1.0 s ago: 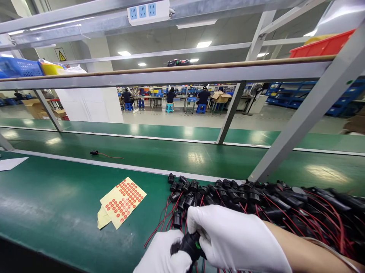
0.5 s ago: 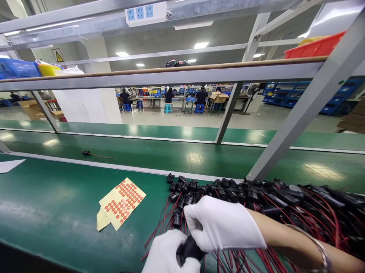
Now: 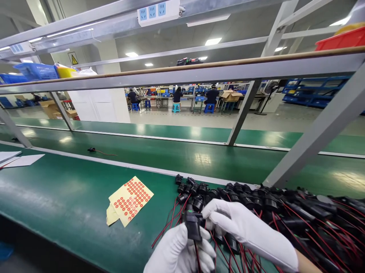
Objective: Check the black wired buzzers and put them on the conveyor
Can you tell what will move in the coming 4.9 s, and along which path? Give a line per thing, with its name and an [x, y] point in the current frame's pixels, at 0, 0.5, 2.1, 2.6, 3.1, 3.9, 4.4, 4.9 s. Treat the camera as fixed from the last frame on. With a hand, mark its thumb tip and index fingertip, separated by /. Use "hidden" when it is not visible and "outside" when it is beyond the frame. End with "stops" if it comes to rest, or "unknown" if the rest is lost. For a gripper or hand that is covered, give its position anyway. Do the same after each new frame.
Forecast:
black wired buzzer: hidden hidden [153, 152] [143, 159] stops
black wired buzzer: hidden hidden hidden [182, 217] [180, 235] [182, 231] [191, 246] [194, 243]
left hand: [184, 223]/[208, 237] [207, 245]/[197, 223] unknown
right hand: [208, 215]/[203, 222] [212, 235]/[201, 221] [163, 161]/[165, 159] [186, 231]/[189, 216] [192, 241]/[183, 219] [200, 244]/[184, 218] [198, 250]/[192, 218] [201, 247]/[191, 218]

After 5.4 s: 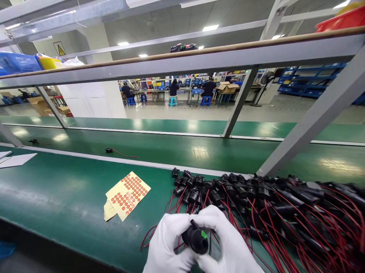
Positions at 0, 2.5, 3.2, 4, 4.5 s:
black wired buzzer: [196, 238] [87, 145] stops
black wired buzzer: hidden [189, 229] [189, 230] [197, 251] [202, 256]
left hand: [201, 246]/[196, 222] [189, 234]/[203, 227] [201, 252]/[194, 228] [203, 252]/[202, 264] [200, 263]/[202, 268]
right hand: [194, 243]/[190, 226] [203, 233]/[191, 214] [204, 239]/[192, 218] [216, 245]/[204, 244] [222, 246]/[209, 249]

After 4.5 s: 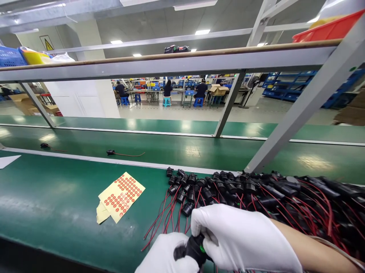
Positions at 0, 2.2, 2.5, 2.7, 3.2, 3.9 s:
black wired buzzer: [194, 249] [156, 150] stops
black wired buzzer: hidden hidden [195, 170] [192, 191] [190, 224] [195, 227]
right hand: [213, 239]/[201, 243] [186, 172]/[187, 169] [192, 177]/[190, 172] [200, 195]/[188, 185] [207, 235]/[179, 208] [201, 234]/[186, 209]

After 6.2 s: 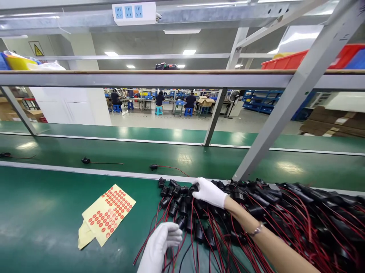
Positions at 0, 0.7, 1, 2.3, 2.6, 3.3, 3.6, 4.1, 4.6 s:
black wired buzzer: [194, 189] hidden hidden [192, 143] [183, 164] [166, 163] stops
black wired buzzer: hidden hidden hidden hidden hidden [177, 190] [173, 210] [170, 222] [179, 233]
left hand: [168, 223]/[176, 228] [194, 256]/[192, 230] [192, 256]/[192, 231] [152, 226]/[157, 217] unknown
right hand: [191, 191]/[191, 186] [199, 251]/[186, 220] [200, 255]/[183, 229] [192, 149]/[193, 145] [183, 167]/[184, 164] [175, 192]/[178, 187] [174, 216]/[173, 208] [188, 210]/[179, 199] [189, 222]/[183, 222]

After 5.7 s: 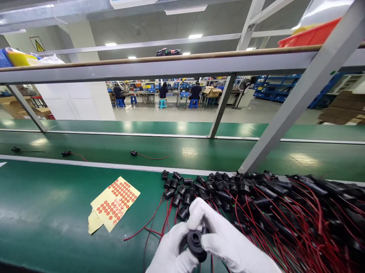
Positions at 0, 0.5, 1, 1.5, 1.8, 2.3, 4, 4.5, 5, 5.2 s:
black wired buzzer: [196, 243] [196, 249] [208, 261] [204, 255] [203, 257] [207, 259] [179, 146] [157, 155] [148, 154] [148, 154]
left hand: [202, 246]/[204, 228] [193, 237]/[211, 265] [218, 256]/outside [206, 251]/outside [212, 252]/outside [210, 246]/[214, 266] [149, 208]/[151, 197] unknown
right hand: [196, 239]/[195, 234] [208, 228]/[186, 223] [225, 261]/[220, 259] [218, 249]/[212, 251] [217, 256]/[214, 255] [202, 234]/[205, 244] [177, 152]/[178, 145] [159, 158]/[161, 155] [166, 196]/[169, 190] [166, 194]/[169, 188]

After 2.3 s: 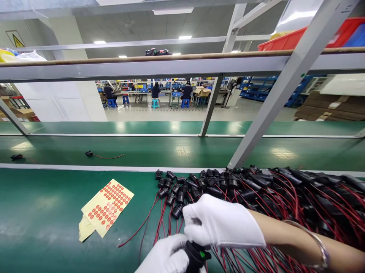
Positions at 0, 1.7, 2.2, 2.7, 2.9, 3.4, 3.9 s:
black wired buzzer: [196, 256] [169, 146] [150, 156] [140, 155] stops
black wired buzzer: hidden hidden hidden [161, 190] [161, 191] [155, 212] [157, 215]
left hand: [201, 242]/[205, 261] [142, 210]/[144, 198] unknown
right hand: [193, 231]/[197, 240] [169, 151]/[170, 145] [152, 158]/[153, 155] [160, 196]/[163, 190] [160, 194]/[162, 187] [169, 215]/[158, 189] [172, 217]/[163, 204]

